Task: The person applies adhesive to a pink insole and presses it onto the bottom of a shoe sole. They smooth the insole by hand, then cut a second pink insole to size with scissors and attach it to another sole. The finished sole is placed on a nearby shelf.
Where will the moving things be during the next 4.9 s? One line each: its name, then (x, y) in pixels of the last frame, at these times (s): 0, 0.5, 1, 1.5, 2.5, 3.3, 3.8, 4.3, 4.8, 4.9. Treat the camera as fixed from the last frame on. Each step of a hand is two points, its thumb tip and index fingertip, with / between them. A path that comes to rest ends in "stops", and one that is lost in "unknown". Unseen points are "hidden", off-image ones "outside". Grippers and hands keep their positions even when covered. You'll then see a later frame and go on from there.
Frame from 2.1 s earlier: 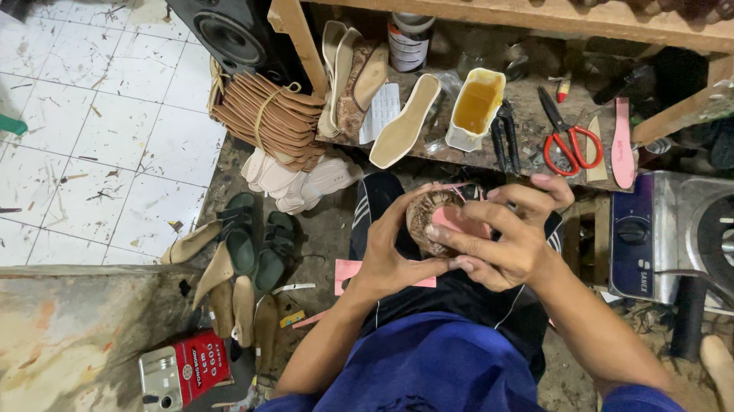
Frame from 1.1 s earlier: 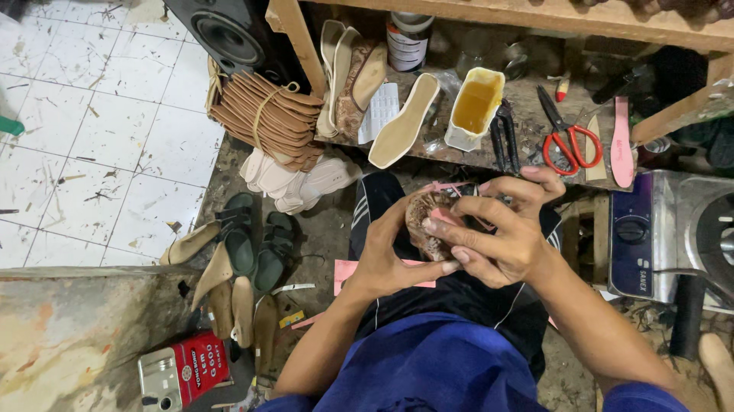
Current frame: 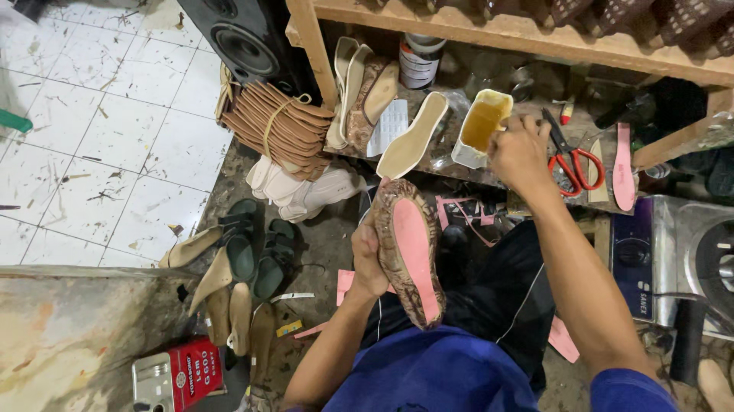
brown patterned shoe with pink insole: (409, 252) (443, 240) (435, 245) (434, 254) (434, 267) (433, 269) (424, 268) (400, 257) (431, 251) (438, 252)
left hand: (363, 238)/(389, 182) (421, 234)/(423, 180) (414, 238)/(419, 183) (411, 230)/(424, 182) (400, 230)/(428, 186) (405, 222)/(432, 185) (385, 203)/(418, 185) (364, 213)/(401, 209) (401, 216)/(417, 182) (407, 219)/(425, 181)
right hand: (492, 146)/(492, 140) (493, 239)/(446, 196) (461, 238)/(446, 199) (462, 243)/(443, 209) (458, 262)/(443, 221) (458, 266)/(440, 236) (480, 274)/(452, 237) (492, 155)/(473, 136) (483, 235)/(458, 197) (479, 253)/(445, 198)

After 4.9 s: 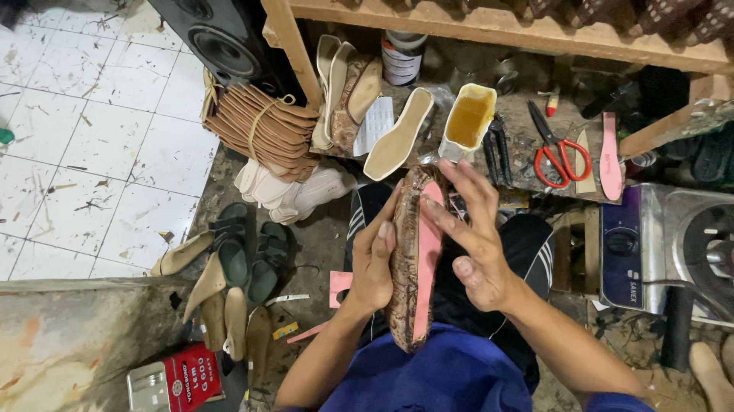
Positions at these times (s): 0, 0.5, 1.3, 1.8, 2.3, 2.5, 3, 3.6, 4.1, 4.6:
brown patterned shoe with pink insole: (416, 256) (412, 267) (412, 271) (415, 272) (414, 272) (413, 271) (411, 269) (410, 266) stops
left hand: (383, 224)/(402, 184) (382, 233)/(401, 190) (382, 232)/(404, 194) (389, 227)/(411, 193) (390, 220)/(413, 190) (387, 217)/(411, 190) (390, 213)/(413, 188) (389, 212)/(412, 192) (389, 209)/(416, 203) (385, 209)/(410, 190)
right hand: (454, 258)/(420, 203) (441, 258)/(421, 212) (442, 264)/(422, 222) (445, 271)/(424, 232) (440, 279)/(424, 242) (441, 278)/(422, 247) (435, 285)/(420, 255) (432, 290)/(414, 262) (429, 297)/(412, 272) (424, 315)/(404, 291)

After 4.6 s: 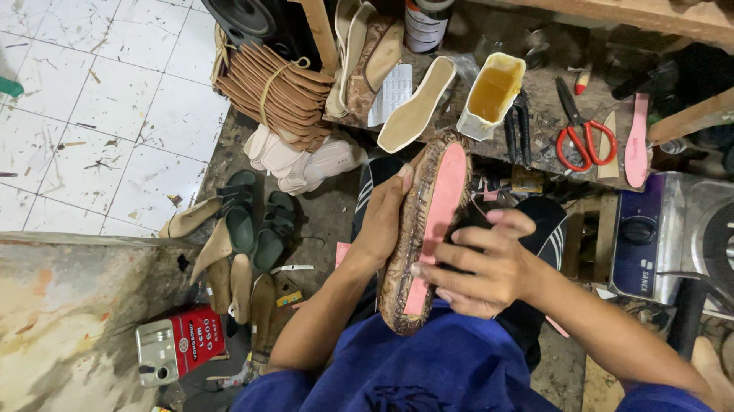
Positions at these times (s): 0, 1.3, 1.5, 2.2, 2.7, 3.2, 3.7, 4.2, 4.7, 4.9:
brown patterned shoe with pink insole: (425, 232) (435, 245) (435, 245) (434, 236) (395, 234) (410, 225) (421, 228) stops
left hand: (406, 174)/(431, 157) (422, 201)/(441, 163) (422, 202)/(441, 164) (425, 205)/(435, 160) (367, 184)/(415, 186) (379, 188)/(394, 153) (397, 191)/(412, 150) (396, 179)/(416, 149) (401, 176)/(424, 146) (402, 173)/(423, 143)
right hand: (440, 285)/(421, 259) (474, 217)/(460, 189) (476, 214)/(466, 185) (471, 207)/(467, 174) (508, 115)/(487, 92) (480, 171)/(465, 155) (476, 226)/(432, 187) (449, 241)/(425, 208) (440, 264)/(422, 232) (438, 261)/(422, 232)

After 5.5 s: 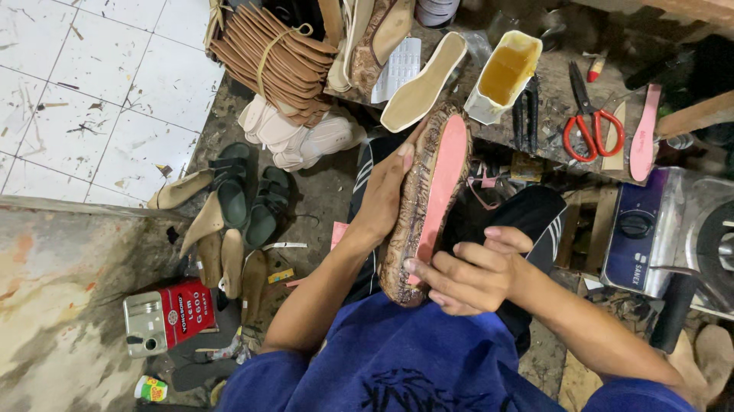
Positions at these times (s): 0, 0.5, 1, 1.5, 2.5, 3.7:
brown patterned shoe with pink insole: (425, 206) (422, 205) (428, 220) (430, 226) (430, 198) (429, 198)
left hand: (409, 149)/(429, 123) (404, 147)/(427, 121) (416, 162)/(442, 131) (415, 157)/(446, 156) (408, 141)/(437, 139) (421, 168)/(421, 118)
right hand: (433, 285)/(419, 257) (428, 292)/(409, 265) (442, 257)/(429, 227) (551, 108)/(522, 94) (477, 177)/(445, 160) (533, 194)/(492, 180)

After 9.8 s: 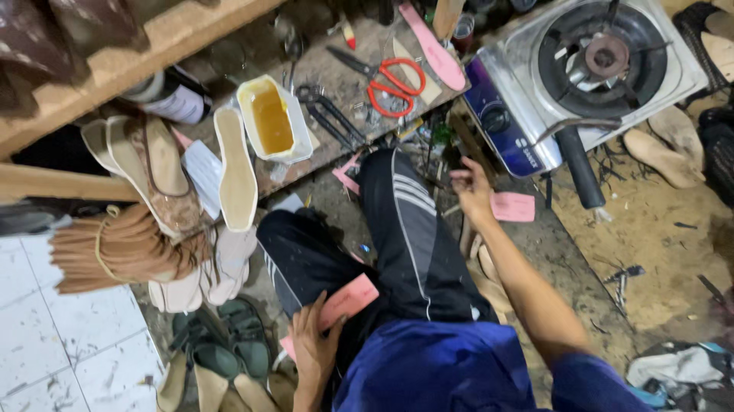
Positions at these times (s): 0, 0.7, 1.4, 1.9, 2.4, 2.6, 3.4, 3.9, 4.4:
brown patterned shoe on a wooden last: (167, 174) (167, 174) (167, 174) (167, 174) (167, 174) (167, 174) (161, 170) (125, 189) (265, 261)
pink cut sheet scrap: (342, 303) (327, 302) (324, 288) (307, 306) stops
left hand: (343, 319)/(321, 295) (322, 312)/(307, 301) (301, 315)/(293, 295) (243, 302)/(227, 284) (215, 305)/(195, 287) (222, 301)/(202, 282) (149, 206)/(79, 193) (57, 238)/(69, 212) (133, 411)/(122, 343)
right hand: (453, 177)/(462, 152) (436, 123)/(451, 102) (686, 265)/outside unknown

